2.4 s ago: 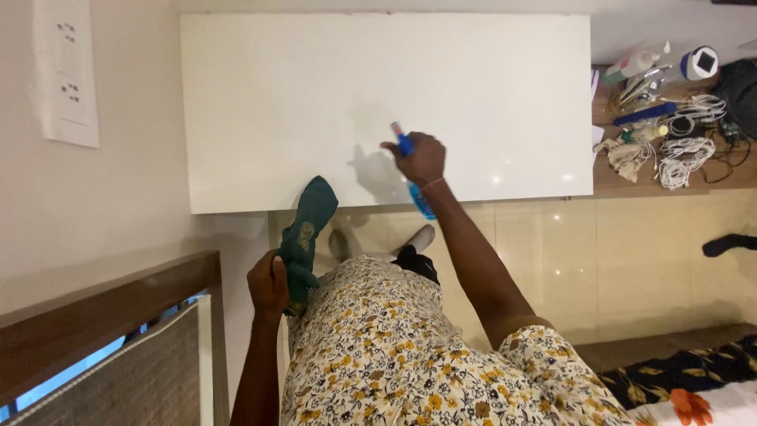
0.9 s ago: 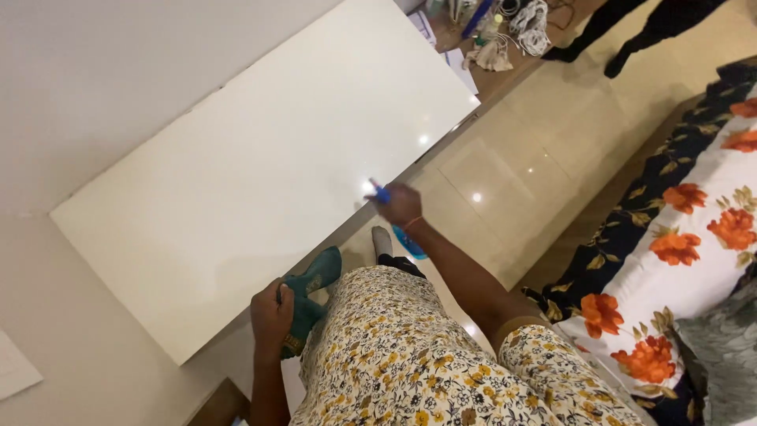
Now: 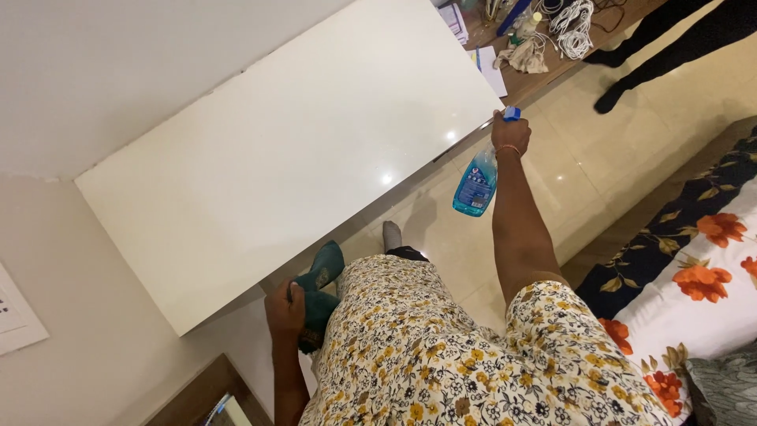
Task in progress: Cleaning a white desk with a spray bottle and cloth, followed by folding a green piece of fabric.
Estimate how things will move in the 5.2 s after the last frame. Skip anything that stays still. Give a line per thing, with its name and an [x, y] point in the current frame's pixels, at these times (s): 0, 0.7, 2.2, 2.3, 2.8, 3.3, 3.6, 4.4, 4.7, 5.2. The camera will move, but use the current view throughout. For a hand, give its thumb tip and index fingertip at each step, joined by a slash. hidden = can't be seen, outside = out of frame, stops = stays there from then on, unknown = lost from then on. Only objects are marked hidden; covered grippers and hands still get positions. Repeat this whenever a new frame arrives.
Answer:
blue spray bottle: [479, 180] [433, 191] [389, 227] [419, 203] [547, 181] [522, 145] [498, 112] [508, 94] stops
green cloth with gold border: [317, 296] [326, 288] [317, 303] [333, 289] [427, 230] [339, 241] [375, 286] [375, 198] [395, 252] [304, 241]
left hand: [295, 283]/[299, 285] [303, 276]/[304, 286] [298, 281]/[300, 289] [316, 265]/[316, 273] [413, 204]/[411, 217] [327, 250]/[321, 245] [369, 290]/[336, 274] [339, 210]/[344, 210] [386, 280]/[367, 233] [273, 290]/[276, 278]
right hand: [494, 112]/[509, 126] [410, 133]/[422, 134] [352, 184]/[371, 192] [393, 148]/[408, 163] [542, 136]/[549, 143] [532, 122]/[555, 115] [501, 104]/[512, 97] [514, 106]/[516, 101] [393, 208]/[365, 194] [316, 223]/[310, 231]

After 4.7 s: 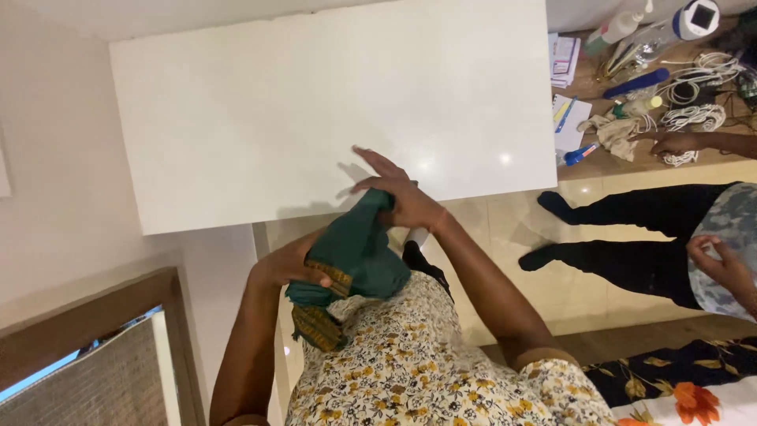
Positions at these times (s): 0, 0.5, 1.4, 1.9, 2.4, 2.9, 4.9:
green cloth with gold border: [352, 260] [273, 205] [266, 172] [305, 152] [295, 174] [237, 171] [101, 279]
left hand: [327, 283]/[342, 225] [225, 232]/[234, 222] [253, 171]/[261, 145] [260, 142]/[261, 137] [166, 185]/[143, 157] [106, 193]/[84, 189] outside
right hand: [375, 218]/[353, 192] [291, 195]/[281, 199] [278, 192]/[289, 173] [330, 141]/[327, 148] [417, 78]/[410, 64] [330, 119]/[344, 91] [466, 2]/[483, 54]

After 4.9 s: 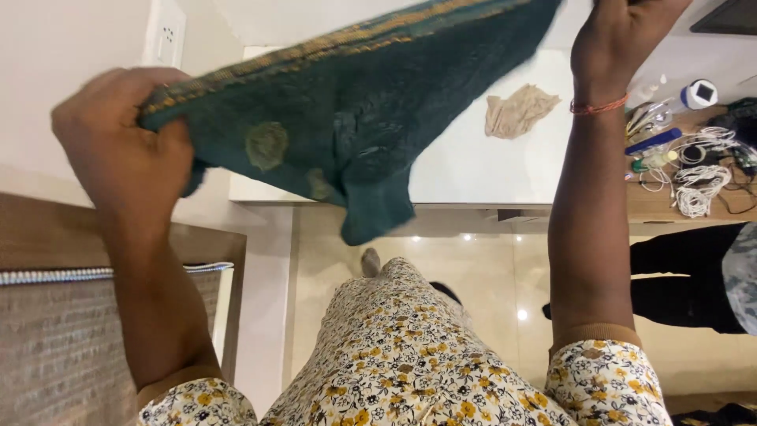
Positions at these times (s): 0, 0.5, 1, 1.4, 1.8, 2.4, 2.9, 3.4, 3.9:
green cloth with gold border: [349, 112] [375, 178] [367, 277] [318, 276] [320, 248] [350, 204] [373, 178] [395, 171] [413, 175]
left hand: [156, 112]/[177, 88] [191, 224]/[176, 207] [379, 209]/[384, 185] [290, 224]/[298, 209] [272, 212]/[267, 199] [219, 151]/[218, 147] [168, 109]/[172, 125] [195, 118]/[186, 129] [269, 154]/[244, 139]
right hand: outside/[622, 11] [508, 80]/[500, 86] [256, 216]/[249, 195] [335, 240]/[336, 235] [355, 197]/[357, 195] [471, 154]/[474, 156] [586, 143]/[583, 141] [639, 141]/[639, 126] [586, 142]/[593, 162]

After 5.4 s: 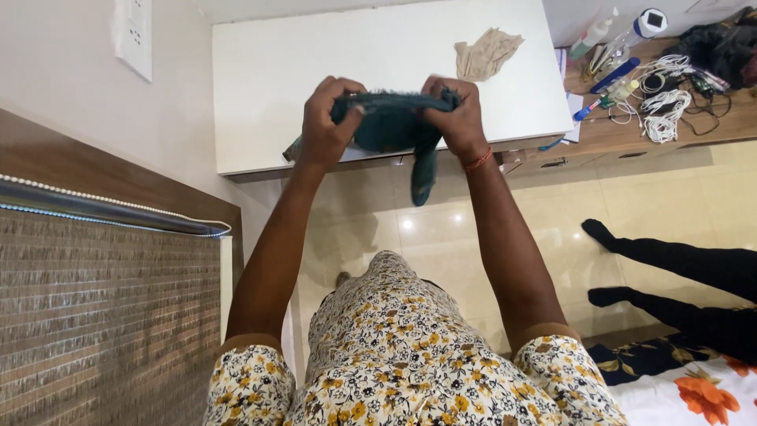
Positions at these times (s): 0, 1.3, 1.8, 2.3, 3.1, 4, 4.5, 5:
green cloth with gold border: [393, 124] [381, 172] [381, 178] [372, 188] [382, 185] [370, 176] [368, 188] [363, 188]
left hand: [353, 102]/[361, 98] [379, 129]/[378, 134] [376, 131]/[370, 135] [363, 145]/[361, 148] [365, 113]/[362, 130] [355, 109]/[354, 109] [371, 142]/[371, 130] [359, 134]/[357, 139]
right hand: [419, 106]/[439, 112] [382, 127]/[380, 125] [373, 117]/[370, 124] [362, 124]/[358, 131] [370, 99]/[374, 127] [373, 112]/[370, 113] [364, 127]/[365, 125] [361, 124]/[359, 132]

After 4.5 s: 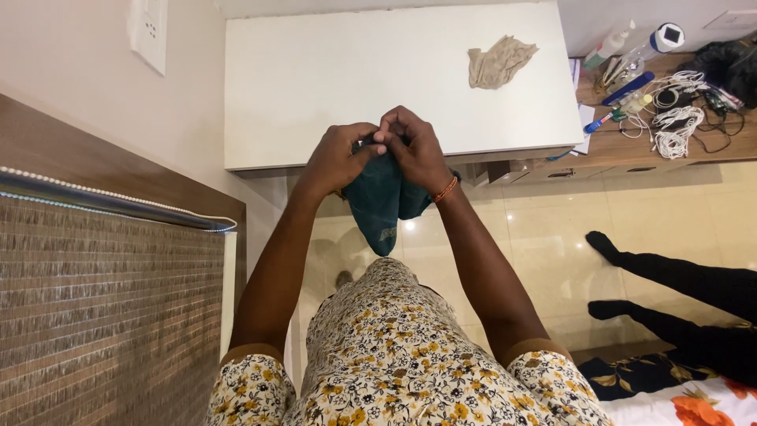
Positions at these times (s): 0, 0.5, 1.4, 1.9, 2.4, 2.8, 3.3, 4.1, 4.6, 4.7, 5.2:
green cloth with gold border: [380, 193] [374, 192] [376, 190] [374, 191] [374, 200] [397, 186] [394, 167] [392, 167] [402, 179] [402, 180] [401, 196]
left hand: [385, 147]/[386, 135] [373, 138]/[371, 143] [358, 130]/[348, 138] [370, 130]/[349, 144] [335, 96]/[339, 106] [360, 131]/[352, 121] [355, 161]/[361, 146] [387, 134]/[390, 132] [408, 139]/[401, 148] [407, 143]/[402, 151] [401, 171]/[395, 177]
right hand: [379, 132]/[380, 130] [376, 127]/[373, 136] [372, 164]/[379, 160] [380, 163]/[384, 163] [388, 229]/[385, 228] [452, 157]/[472, 161] [450, 135]/[461, 136] [416, 131]/[418, 134] [406, 123]/[409, 130] [407, 119]/[417, 137] [413, 144]/[416, 143]

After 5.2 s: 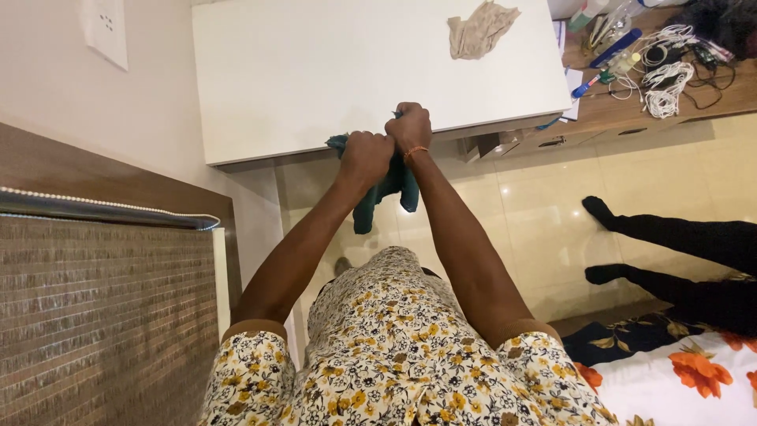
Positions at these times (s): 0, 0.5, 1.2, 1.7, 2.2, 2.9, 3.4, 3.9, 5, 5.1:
green cloth with gold border: [386, 178] [385, 179] [381, 147] [390, 117] [393, 125] [388, 161] [384, 163] [372, 160] [381, 171] [382, 171]
left hand: [383, 152]/[378, 158] [382, 156]/[379, 159] [306, 150]/[306, 141] [287, 118]/[276, 114] [318, 98]/[304, 99] [388, 105]/[384, 105] [383, 100]/[382, 102] [383, 112]/[379, 132] [355, 88]/[362, 98] [350, 85]/[357, 92]
right hand: [394, 122]/[397, 121] [396, 128]/[394, 131] [459, 91]/[456, 94] [493, 50]/[491, 62] [461, 50]/[473, 47] [403, 85]/[396, 74] [385, 111]/[382, 87] [379, 117]/[392, 117] [369, 103]/[373, 98] [365, 93]/[371, 91]

